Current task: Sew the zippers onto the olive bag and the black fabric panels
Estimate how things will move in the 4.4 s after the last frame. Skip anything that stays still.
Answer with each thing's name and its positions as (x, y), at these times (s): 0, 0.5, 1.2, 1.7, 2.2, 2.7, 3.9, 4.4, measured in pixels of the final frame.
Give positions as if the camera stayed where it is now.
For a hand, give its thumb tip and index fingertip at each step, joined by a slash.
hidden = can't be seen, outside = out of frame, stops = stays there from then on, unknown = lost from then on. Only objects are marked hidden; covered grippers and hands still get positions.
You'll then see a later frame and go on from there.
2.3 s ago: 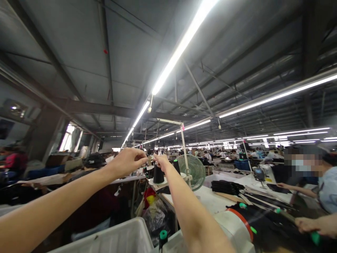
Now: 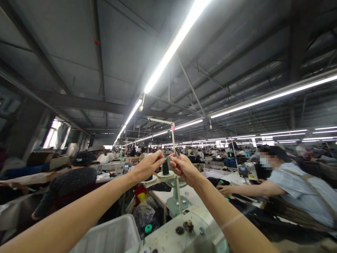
metal thread snips: (175, 153) (176, 169) (171, 171) (163, 161) hidden hidden (164, 157) (173, 164)
strand of sewing thread: (167, 157) (163, 172) (161, 173) (158, 160) (157, 164) (155, 156) (152, 160) (156, 163)
left hand: (168, 158)/(163, 164) (166, 167)/(161, 171) (161, 169)/(156, 174) (160, 160)/(157, 166) (159, 162)/(154, 168) (156, 161)/(152, 168) (155, 159)/(153, 167) (155, 161)/(150, 166)
right hand: (168, 157)/(170, 160) (167, 168)/(164, 175) (162, 173)/(163, 178) (157, 163)/(157, 167) (157, 162)/(158, 167) (156, 153)/(153, 154) (153, 160)/(154, 161) (164, 168)/(166, 169)

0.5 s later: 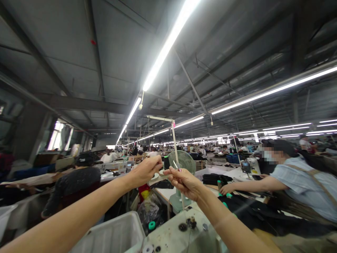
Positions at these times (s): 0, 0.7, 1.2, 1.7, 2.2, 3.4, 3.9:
metal thread snips: (176, 167) (170, 169) (163, 159) hidden hidden (163, 155) (172, 162)
strand of sewing thread: (163, 170) (160, 171) (157, 158) (156, 162) (154, 155) (151, 158) (155, 161)
left hand: (166, 165)/(161, 169) (161, 167)/(156, 172) (160, 158)/(157, 164) (158, 160)/(154, 167) (155, 159)/(152, 167) (154, 157)/(153, 165) (154, 159)/(150, 165)
right hand: (166, 165)/(164, 173) (162, 171)/(163, 176) (156, 161)/(156, 165) (157, 160)/(157, 165) (155, 152)/(152, 152) (152, 158)/(154, 159) (163, 166)/(166, 167)

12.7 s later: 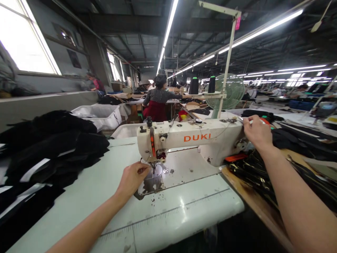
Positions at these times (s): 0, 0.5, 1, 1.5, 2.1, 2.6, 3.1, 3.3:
strand of sewing thread: (151, 167) (152, 167) (152, 166) (154, 165) (159, 178) (154, 169) (150, 168) (153, 170)
left hand: (150, 166)/(150, 169) (150, 166)/(150, 168) (149, 166)/(149, 167) (151, 165)/(151, 167) (155, 184)/(160, 178) (149, 168)/(153, 171) (144, 166)/(147, 171) (147, 168)/(150, 172)
right hand: (245, 118)/(247, 121) (165, 171)/(168, 177) (166, 159)/(167, 162) (156, 168)/(158, 166) (158, 186)/(159, 186) (159, 169)/(158, 172) stops

